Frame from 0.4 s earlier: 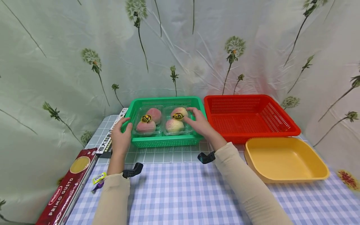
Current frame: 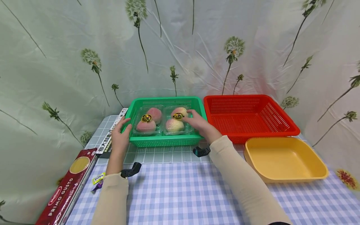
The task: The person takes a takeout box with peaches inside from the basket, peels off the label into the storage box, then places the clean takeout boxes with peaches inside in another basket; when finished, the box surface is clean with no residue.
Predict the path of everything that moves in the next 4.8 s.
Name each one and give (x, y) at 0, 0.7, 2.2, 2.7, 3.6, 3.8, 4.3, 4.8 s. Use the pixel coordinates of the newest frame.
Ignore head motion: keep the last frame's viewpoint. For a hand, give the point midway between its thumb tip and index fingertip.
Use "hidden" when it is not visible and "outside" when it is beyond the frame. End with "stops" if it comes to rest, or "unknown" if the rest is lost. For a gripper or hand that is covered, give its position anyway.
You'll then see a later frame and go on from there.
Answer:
clear box of yellow-pink peaches: (177, 121) (177, 119) (179, 114) (184, 120) (194, 149) (195, 155) (198, 165) (199, 163)
black and gold label: (178, 116) (177, 114) (179, 108) (188, 114) (197, 142) (199, 149) (200, 160) (201, 157)
left hand: (128, 122) (127, 121) (127, 122) (122, 122) (167, 123) (176, 131) (187, 153) (188, 159)
right hand: (182, 115) (180, 115) (186, 109) (198, 114) (206, 132) (206, 138) (204, 147) (205, 148)

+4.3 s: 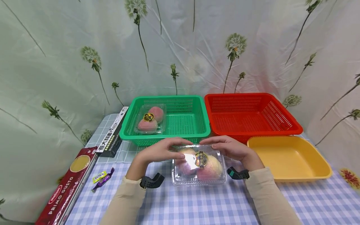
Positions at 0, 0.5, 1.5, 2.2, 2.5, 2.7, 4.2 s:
right hand: (205, 146) (205, 147) (202, 153) (198, 158) (199, 159) (198, 158) (205, 156)

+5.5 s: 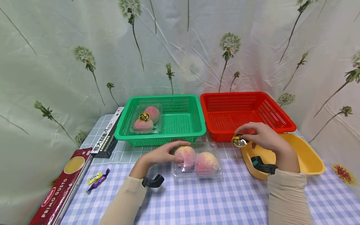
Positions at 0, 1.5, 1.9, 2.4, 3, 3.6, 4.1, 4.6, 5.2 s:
clear box of yellow-pink peaches: (196, 161) (197, 161) (196, 161) (197, 161) (197, 162) (200, 163) (203, 163) (206, 160) (215, 119)
black and gold label: (239, 141) (253, 152) stops
left hand: (185, 153) (185, 154) (185, 155) (184, 154) (181, 153) (186, 148) (190, 147) (190, 142) (192, 111)
right hand: (238, 138) (255, 148) (254, 143) (268, 117) (278, 118) (277, 120) (276, 122) (274, 125) (273, 125)

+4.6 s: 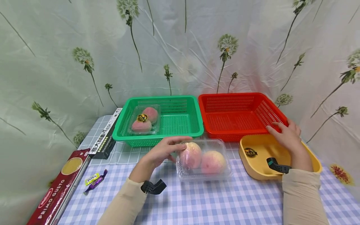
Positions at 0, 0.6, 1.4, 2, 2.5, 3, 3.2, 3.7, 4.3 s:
clear box of yellow-pink peaches: (203, 160) (211, 119) (231, 111) (232, 116) (237, 117) (242, 119) stops
left hand: (188, 143) (189, 111) (218, 102) (224, 112) unknown
right hand: (271, 125) (271, 126) (271, 124) (277, 122) stops

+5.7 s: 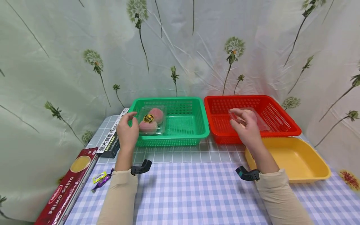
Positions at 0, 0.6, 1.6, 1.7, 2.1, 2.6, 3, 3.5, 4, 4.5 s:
clear box of deep pink peaches: (151, 121) (151, 121) (150, 120) (150, 120) (152, 120) (161, 121) (166, 121) (167, 113) (173, 118) (185, 134)
black and gold label: (148, 118) (148, 118) (147, 118) (147, 117) (150, 118) (159, 121) (163, 118) (167, 108) (176, 112) (190, 129)
left hand: (132, 115) (126, 118) stops
right hand: (231, 114) (184, 115) (161, 119) (161, 119) (163, 118) (168, 116) (175, 113) (181, 106) (190, 110) (205, 123)

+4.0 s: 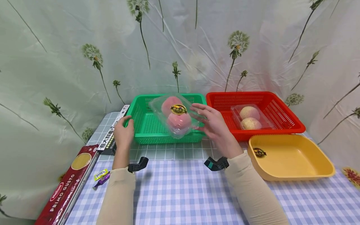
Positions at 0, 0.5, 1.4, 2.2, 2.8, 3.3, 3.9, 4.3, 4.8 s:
clear box of deep pink peaches: (175, 115) (188, 131) (196, 160) (198, 160) (200, 160) stops
black and gold label: (179, 109) (194, 127) (200, 158) (204, 157) (206, 156) stops
left hand: (127, 118) (127, 118) (150, 112) (183, 140) (191, 154) (193, 157) (197, 157) stops
right hand: (193, 107) (208, 120) (207, 140) (206, 143) (208, 148) (206, 151) (206, 155) stops

